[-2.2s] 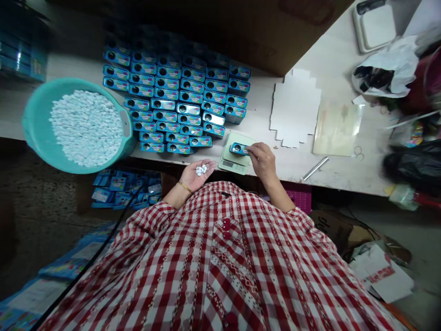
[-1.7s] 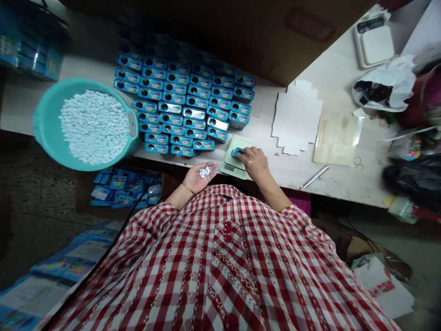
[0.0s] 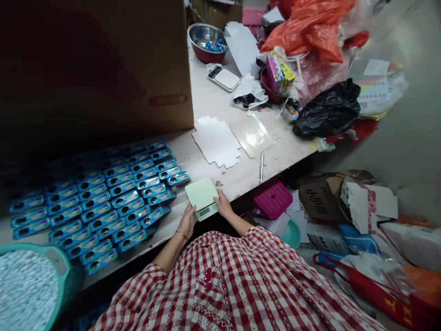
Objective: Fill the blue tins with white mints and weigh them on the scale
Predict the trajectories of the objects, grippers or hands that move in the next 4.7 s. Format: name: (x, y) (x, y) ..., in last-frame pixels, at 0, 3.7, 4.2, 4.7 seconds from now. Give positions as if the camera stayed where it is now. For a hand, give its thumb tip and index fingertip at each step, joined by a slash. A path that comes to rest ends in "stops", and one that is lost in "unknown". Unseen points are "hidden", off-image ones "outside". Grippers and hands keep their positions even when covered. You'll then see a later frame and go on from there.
pale green digital scale: (203, 198) (289, 149) stops
metal bowl of blue caps: hidden hidden (250, 203) (262, 226)
left hand: (197, 203)/(197, 197) (217, 206)/(225, 191) (218, 206)/(224, 194) (203, 223)/(204, 208)

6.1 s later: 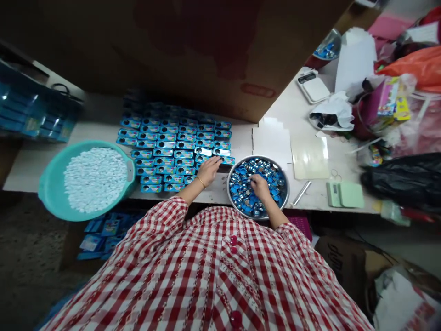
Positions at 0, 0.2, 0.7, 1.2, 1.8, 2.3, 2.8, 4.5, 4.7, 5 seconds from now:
handful of blue caps: hidden (232, 177) (226, 175) (214, 166) (191, 147) (190, 144) (200, 143) hidden hidden hidden
left hand: (217, 167)/(223, 162) (222, 167)/(228, 171) (226, 174)/(229, 170) (217, 163)/(216, 160) (197, 147)/(195, 145) (198, 141)/(194, 141) (204, 139)/(202, 139) (194, 156)/(199, 157) (201, 161)/(205, 163) (220, 167)/(223, 169)
right hand: (251, 180)/(247, 179) (234, 179)/(231, 175) (228, 175)/(222, 170) (215, 167)/(212, 165) (220, 120)/(219, 120) unknown

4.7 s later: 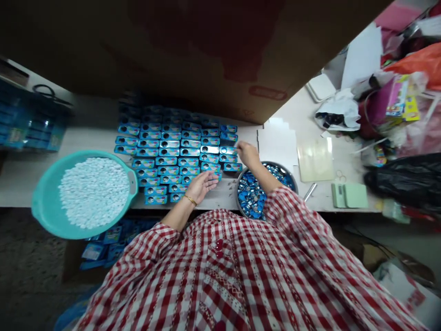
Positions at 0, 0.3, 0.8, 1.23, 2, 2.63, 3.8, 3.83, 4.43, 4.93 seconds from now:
handful of blue caps: hidden hidden (255, 191) (245, 187) (201, 186) (201, 180) (203, 180) (203, 180) (193, 181) (175, 171)
left hand: (211, 171)/(215, 173) (230, 177)/(233, 179) (252, 176)/(258, 184) (245, 178)/(250, 179) (201, 177)/(203, 173) (203, 170)/(206, 170) (204, 173)/(205, 172) (204, 173)/(205, 172) (195, 174)/(195, 170) (180, 160)/(178, 160)
right hand: (244, 157)/(247, 154) (252, 191)/(256, 178) (255, 189)/(253, 187) (257, 179)/(254, 174) (224, 156)/(224, 154) (221, 159)/(219, 151) (229, 166)/(228, 156) (229, 166)/(229, 156) (214, 141)/(211, 139) (208, 122)/(210, 116)

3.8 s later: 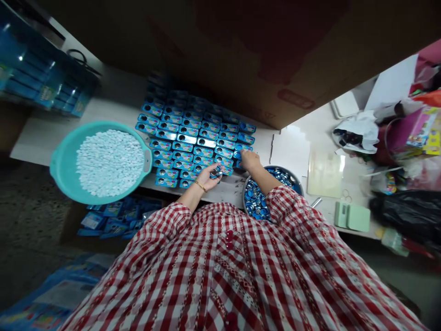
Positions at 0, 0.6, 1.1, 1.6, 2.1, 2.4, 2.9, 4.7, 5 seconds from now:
handful of blue caps: (215, 172) (206, 170) (192, 157) (196, 149) (199, 152) (198, 152) (202, 161) (194, 167) (194, 166)
left hand: (217, 165)/(219, 164) (210, 164)/(210, 160) (199, 148)/(197, 147) (204, 138)/(201, 139) (201, 142)/(203, 142) (201, 143)/(200, 141) (207, 152)/(206, 151) (198, 160)/(198, 155) (198, 158)/(199, 154)
right hand: (241, 164)/(242, 154) (233, 137)/(230, 133) (229, 117)/(231, 111) (220, 119)/(220, 117) (228, 125)/(227, 123) (225, 123)/(227, 121) (208, 157)/(200, 155) (221, 143)/(222, 135) (219, 142)/(219, 136)

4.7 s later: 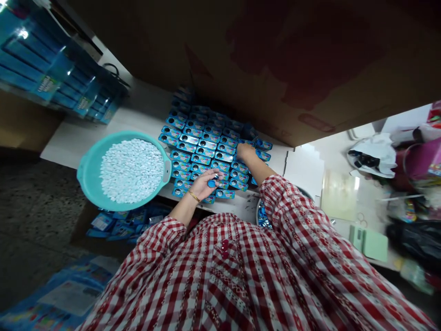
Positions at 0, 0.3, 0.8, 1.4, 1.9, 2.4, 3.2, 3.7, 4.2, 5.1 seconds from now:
left hand: (217, 175)/(218, 171) (217, 173)/(219, 169) (217, 176)/(219, 176) (211, 170)/(217, 173) (209, 171)/(215, 174) (205, 169)/(214, 172) (221, 184)/(220, 184) (215, 183)/(215, 181) (222, 182)/(221, 183) (271, 204)/(271, 208)
right hand: (237, 158)/(237, 150) (235, 158)/(236, 151) (239, 168)/(237, 165) (234, 165)/(235, 157) (237, 171)/(237, 168) (232, 173)/(234, 166) (240, 182)/(237, 180) (234, 182)/(235, 175) unknown

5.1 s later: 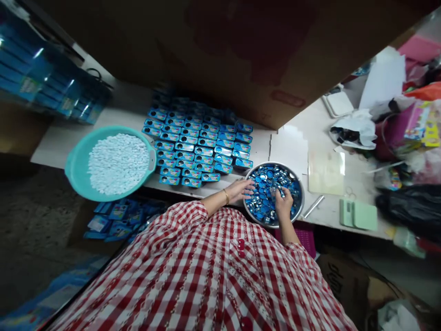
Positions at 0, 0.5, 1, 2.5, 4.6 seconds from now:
handful of blue caps: (281, 193) (259, 189) (241, 186) (180, 173) (171, 169)
left hand: (253, 180)/(254, 185) (265, 179)/(266, 182) (246, 178)/(247, 177) (184, 161)/(183, 162) (173, 152)/(177, 159)
right hand: (276, 189)/(277, 188) (267, 187)/(264, 188) (247, 183)/(244, 178) (186, 167)/(188, 163) (195, 154)/(197, 151)

